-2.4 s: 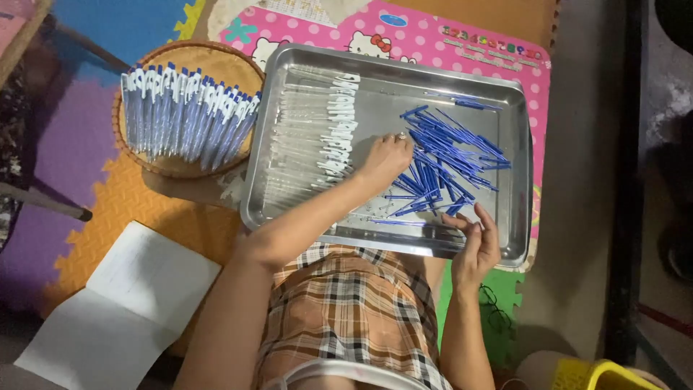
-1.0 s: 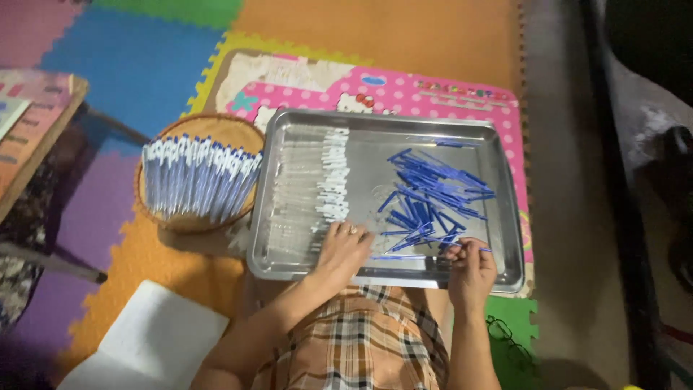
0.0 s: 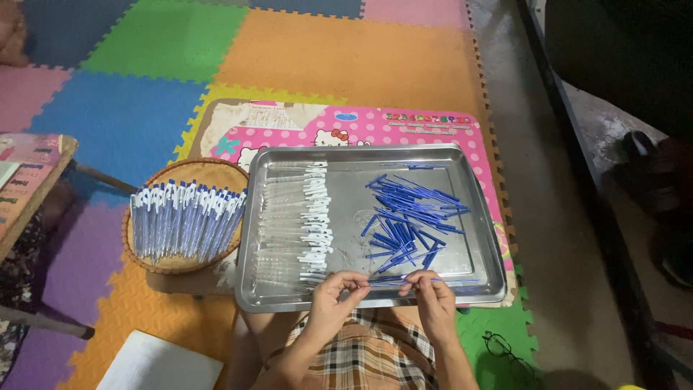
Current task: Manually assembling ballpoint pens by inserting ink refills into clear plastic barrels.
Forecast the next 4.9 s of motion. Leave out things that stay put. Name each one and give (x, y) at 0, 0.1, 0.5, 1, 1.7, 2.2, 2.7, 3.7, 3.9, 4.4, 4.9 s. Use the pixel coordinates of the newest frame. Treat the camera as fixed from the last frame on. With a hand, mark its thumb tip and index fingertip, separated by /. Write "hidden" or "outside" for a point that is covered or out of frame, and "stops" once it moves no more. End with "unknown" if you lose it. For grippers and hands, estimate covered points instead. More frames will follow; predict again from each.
thin blue ink refill: (409, 282) (413, 283) (403, 289) (377, 296) (404, 285) (414, 289) (415, 281) (382, 292) (364, 284) (365, 288) (399, 261)
clear pen barrel with white clip: hidden hidden hidden hidden hidden hidden (316, 207) (354, 314) (349, 305) (353, 302) (372, 270)
left hand: (368, 290)/(368, 280) (367, 290)/(368, 281) (371, 294)/(372, 285) (372, 297)/(370, 282) (352, 258)/(358, 240) (321, 209)/(328, 208) (311, 208)/(332, 200) (351, 317)/(359, 304) (346, 311)/(352, 296) (349, 304)/(356, 293) (341, 276)/(373, 266)
right hand: (422, 281)/(407, 280) (423, 282)/(408, 282) (412, 288)/(399, 288) (402, 291)/(386, 293) (417, 285)/(412, 285) (429, 288)/(421, 286) (431, 280)/(421, 282) (375, 295)/(372, 286) (363, 287)/(365, 265) (369, 291)/(356, 279) (410, 260)/(402, 255)

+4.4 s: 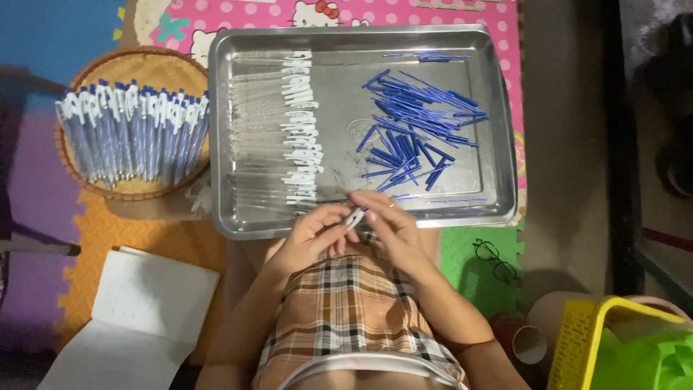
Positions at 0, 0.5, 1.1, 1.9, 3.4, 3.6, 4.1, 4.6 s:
thin blue ink refill: (363, 210) (402, 177) (406, 173) (436, 175) (450, 187) (457, 187) hidden hidden
clear pen barrel with white clip: (349, 224) (371, 191) (348, 184) (331, 186) (384, 211) (396, 221) (402, 225) (348, 195)
blue pen plunger: hidden hidden hidden hidden hidden hidden (410, 171) (434, 157)
left hand: (344, 226)/(352, 214) (334, 204)/(374, 188) (288, 182)/(335, 179) (262, 185)/(306, 179) (311, 217)/(363, 215) (335, 236)/(379, 234) (379, 260)/(399, 243) (351, 216)/(348, 202)
right hand: (366, 214)/(351, 200) (415, 176)/(406, 169) (417, 173)/(411, 163) (449, 175)/(450, 165) (457, 187)/(492, 150) (467, 183)/(490, 145) (434, 221)/(414, 172) (447, 159)/(444, 154)

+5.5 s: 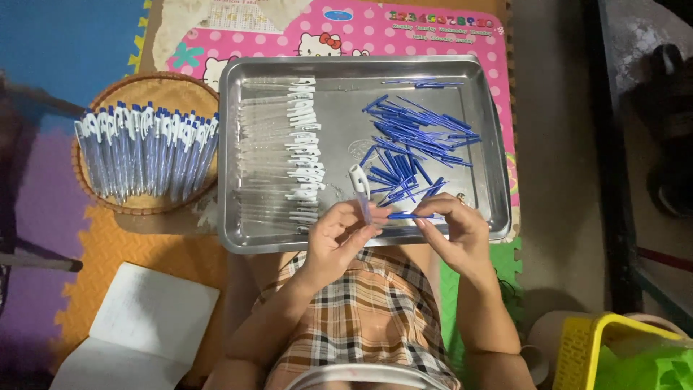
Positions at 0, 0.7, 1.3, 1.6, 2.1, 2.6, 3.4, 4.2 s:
clear pen barrel with white clip: (362, 197) (388, 235) (394, 246) (391, 247) (392, 238) (393, 245) (377, 253) (212, 160)
blue pen plunger: (410, 216) (459, 200) (444, 195) (438, 198) (431, 194) (458, 108) stops
left hand: (375, 227)/(377, 204) (372, 266)/(393, 257) (372, 275)/(387, 282) (372, 283)/(382, 294) (377, 277)/(399, 265) (375, 290)/(403, 270) (362, 268)/(368, 256) (201, 177)/(202, 164)
right hand: (414, 223)/(416, 213) (495, 194)/(477, 191) (442, 192)/(432, 186) (426, 197)/(414, 194) (415, 194)/(396, 201) (417, 216)/(388, 194) (403, 247)/(374, 265) (426, 211)/(429, 182)

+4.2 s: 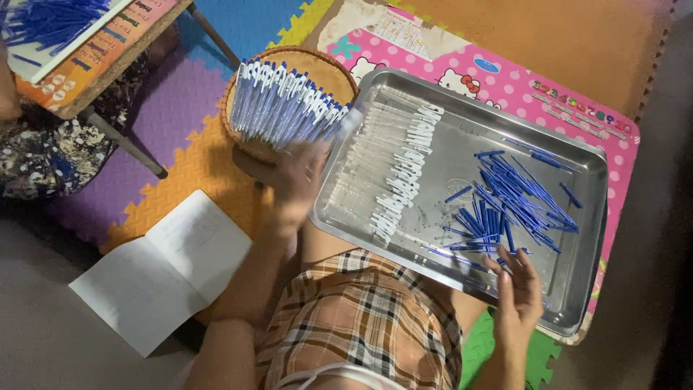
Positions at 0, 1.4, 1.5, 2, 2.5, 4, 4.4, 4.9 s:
thin blue ink refill: hidden hidden hidden hidden (515, 260) (529, 312) (514, 306) (461, 317)
left hand: (318, 153)/(323, 142) (427, 213)/(428, 219) (430, 219)/(430, 226) (426, 240)/(446, 237) (431, 241)/(438, 240) (468, 282)/(474, 275) (468, 283)/(470, 281) (466, 314)/(484, 306)
right hand: (504, 277)/(518, 252) (511, 281)/(516, 265) (508, 276)/(510, 258) (505, 250)/(501, 248) (523, 264)/(521, 259) (575, 337)/(578, 334) (557, 325)/(559, 323) (469, 305)/(459, 300)

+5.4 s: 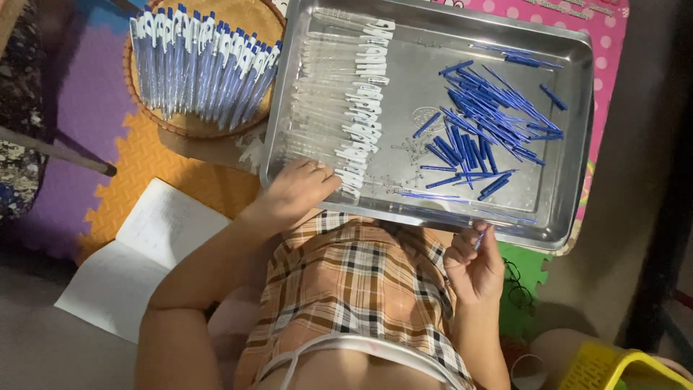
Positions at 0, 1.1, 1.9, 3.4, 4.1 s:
thin blue ink refill: (480, 238) (447, 230) hidden hidden hidden
clear pen barrel with white clip: (323, 186) (358, 212) (370, 228) (336, 208) (337, 206)
left hand: (330, 182)/(324, 187) (342, 206)/(373, 206) (358, 243)/(368, 228) (334, 222)/(340, 203) (336, 221)/(342, 201)
right hand: (490, 231)/(481, 227) (452, 233)/(449, 226) (371, 248)/(381, 214) (391, 193)/(394, 190) (368, 201)/(372, 186)

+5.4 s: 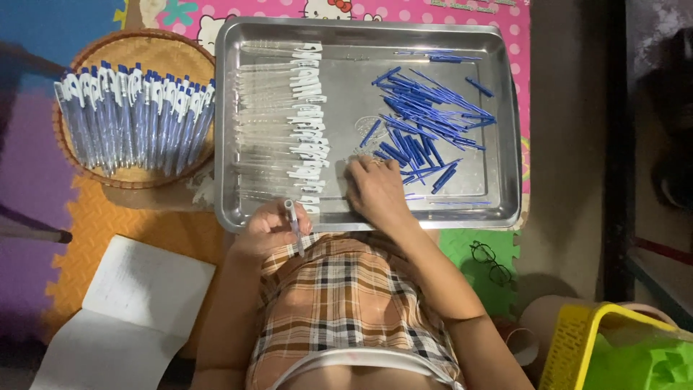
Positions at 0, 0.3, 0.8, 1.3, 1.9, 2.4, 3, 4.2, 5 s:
clear pen barrel with white clip: (295, 226) (295, 225) (299, 219) (335, 206) (397, 205) (404, 230) (405, 228) (404, 221) (401, 238)
blue pen plunger: hidden hidden (446, 170) (462, 173) (431, 209) (468, 209) (441, 206) (434, 198) (439, 223)
left hand: (299, 240)/(302, 220) (298, 239)/(304, 226) (305, 231)/(304, 210) (341, 220)/(338, 192) (405, 224)/(404, 190) (399, 246)/(399, 221) (398, 240)/(402, 222) (393, 244)/(398, 217) (387, 250)/(393, 232)
right hand: (350, 188)/(350, 178) (418, 179)/(416, 164) (450, 177)/(450, 178) (448, 190)/(451, 172) (430, 212)/(425, 201) (488, 206)/(474, 198) (423, 206)/(419, 205) (392, 227)/(399, 186) (405, 246)/(405, 224)

